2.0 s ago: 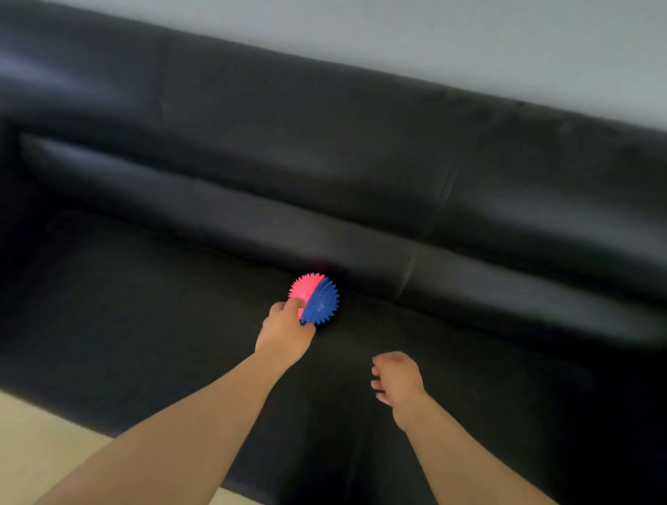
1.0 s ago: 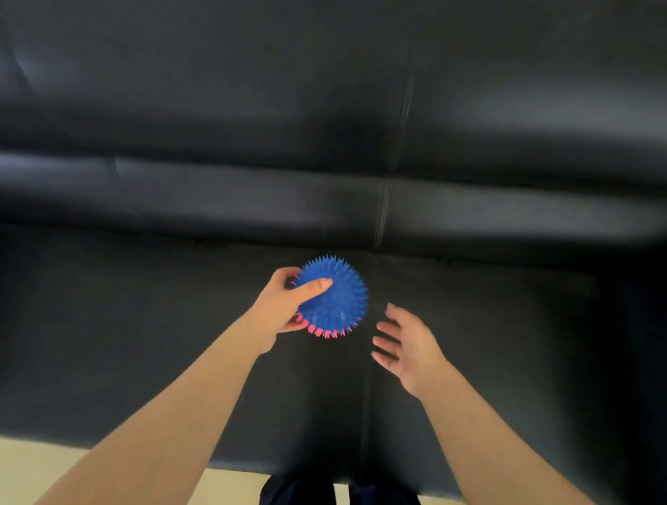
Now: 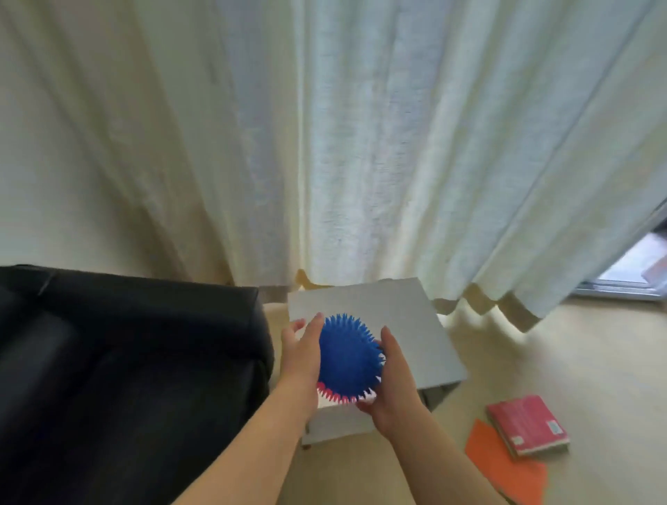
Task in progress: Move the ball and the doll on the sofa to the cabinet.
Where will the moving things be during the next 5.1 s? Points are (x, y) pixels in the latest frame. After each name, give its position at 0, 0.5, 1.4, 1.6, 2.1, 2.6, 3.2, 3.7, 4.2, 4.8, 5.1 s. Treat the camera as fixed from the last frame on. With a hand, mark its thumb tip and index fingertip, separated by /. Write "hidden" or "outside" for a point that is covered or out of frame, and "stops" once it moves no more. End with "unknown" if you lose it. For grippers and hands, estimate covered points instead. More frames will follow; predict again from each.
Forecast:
blue and pink spiky ball: (347, 358) (666, 334) outside outside outside outside outside outside outside outside outside
left hand: (318, 316)/(315, 320) (645, 290)/(632, 304) outside outside outside outside outside outside outside outside outside
right hand: (379, 330)/(358, 341) outside outside outside outside outside outside outside outside outside outside

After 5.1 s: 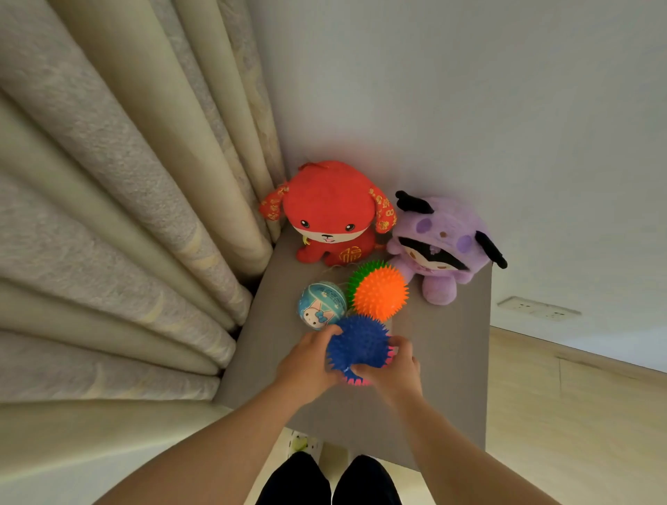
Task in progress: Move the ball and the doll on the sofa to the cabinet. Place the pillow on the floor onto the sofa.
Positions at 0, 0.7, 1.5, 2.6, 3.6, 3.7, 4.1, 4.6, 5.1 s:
left hand: (347, 374)/(338, 326) (341, 367)/(336, 347) outside unknown
right hand: (354, 365)/(381, 338) (393, 363)/(397, 352) outside unknown

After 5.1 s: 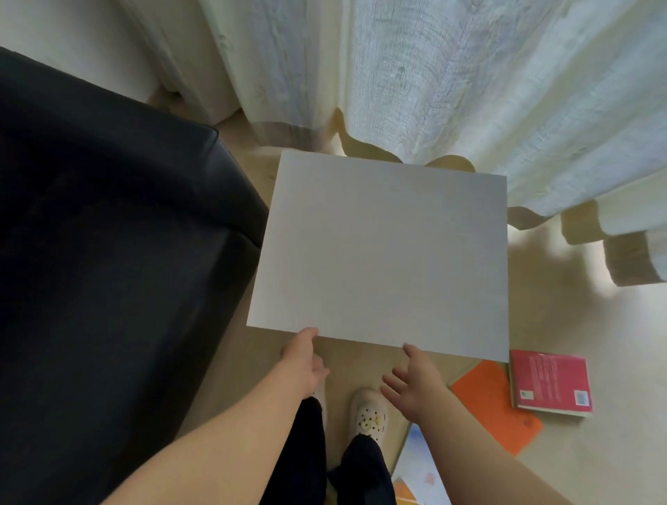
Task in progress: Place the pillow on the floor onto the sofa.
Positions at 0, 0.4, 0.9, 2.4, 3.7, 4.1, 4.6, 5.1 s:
white open-front side table: (386, 255) (385, 254) (384, 223) (390, 124) (354, 172) stops
left hand: (321, 332)/(311, 340) (331, 309)/(335, 319) (330, 272)/(337, 283) (343, 149)/(355, 166) (455, 474)/(451, 468) outside outside outside
right hand: (399, 345)/(397, 357) (418, 326)/(403, 331) (417, 280)/(421, 298) (420, 155)/(407, 171) outside outside outside outside

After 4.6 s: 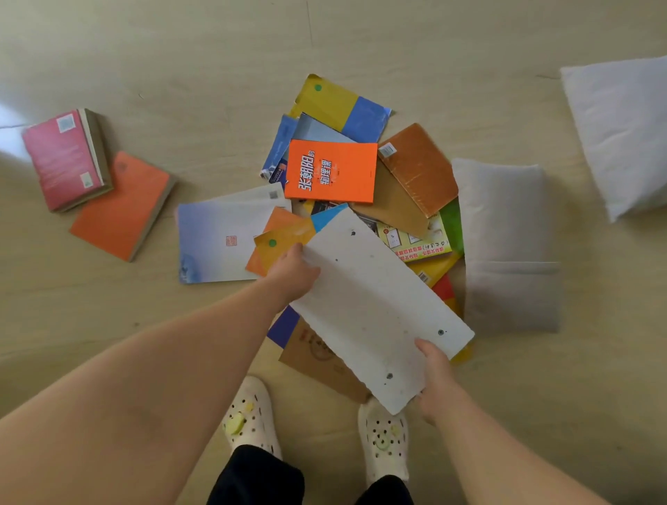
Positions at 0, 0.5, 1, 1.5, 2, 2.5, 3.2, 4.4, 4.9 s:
small white stool: (375, 307) (311, 354) outside outside (39, 439) (40, 441) stops
left hand: (316, 263)/(302, 248) (222, 317)/(220, 328) outside outside outside outside outside outside outside
right hand: (409, 339)/(410, 342) (384, 333)/(369, 343) outside/(26, 368) outside outside outside outside outside outside

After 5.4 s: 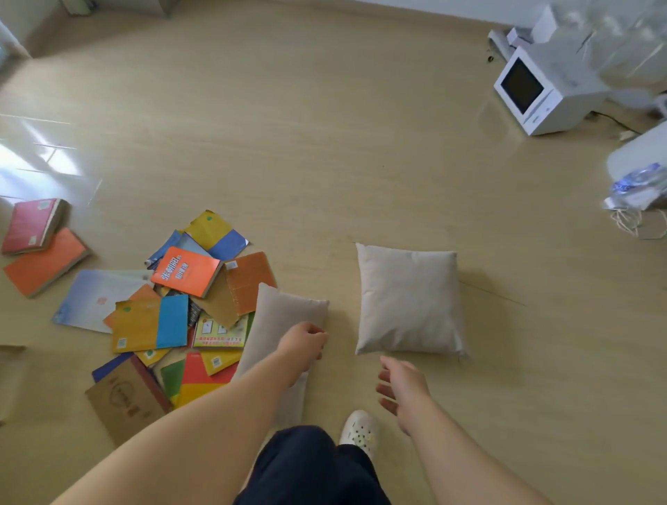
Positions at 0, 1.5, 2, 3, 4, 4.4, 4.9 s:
large square beige pillow: (410, 302) (412, 294) (411, 306) outside outside outside outside
left hand: (323, 332)/(324, 330) (381, 324)/(365, 336) (374, 289)/(363, 302) outside unknown
right hand: (382, 357)/(380, 366) (452, 334)/(455, 348) (473, 305)/(471, 304) (318, 472)/(318, 458) unknown

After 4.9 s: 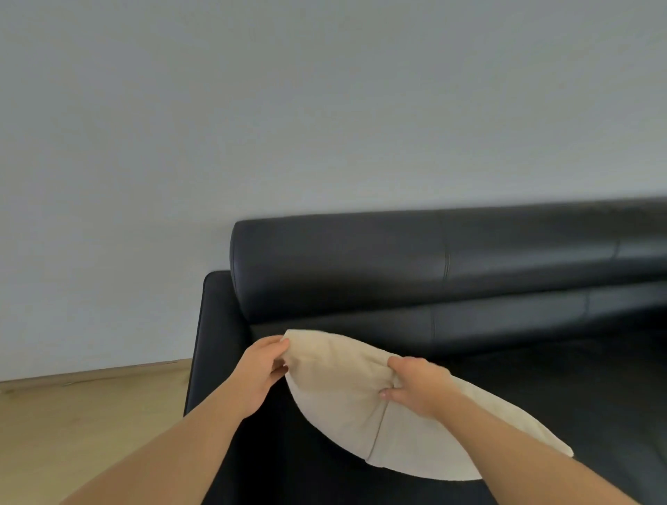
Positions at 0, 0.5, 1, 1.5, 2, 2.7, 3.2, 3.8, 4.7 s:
large square beige pillow: (401, 411) (399, 422) (388, 415) (337, 374) (330, 360) (323, 334) (323, 334) hidden hidden
left hand: (288, 340)/(296, 338) (364, 377)/(362, 365) (319, 390)/(315, 370) (267, 316)/(267, 319) (265, 290)/(269, 291) (356, 418)/(364, 406) outside outside outside
right hand: (379, 384)/(388, 369) (433, 401)/(435, 411) (397, 397)/(391, 419) (353, 336)/(350, 346) (358, 337)/(361, 336) (416, 446)/(412, 435) outside outside outside

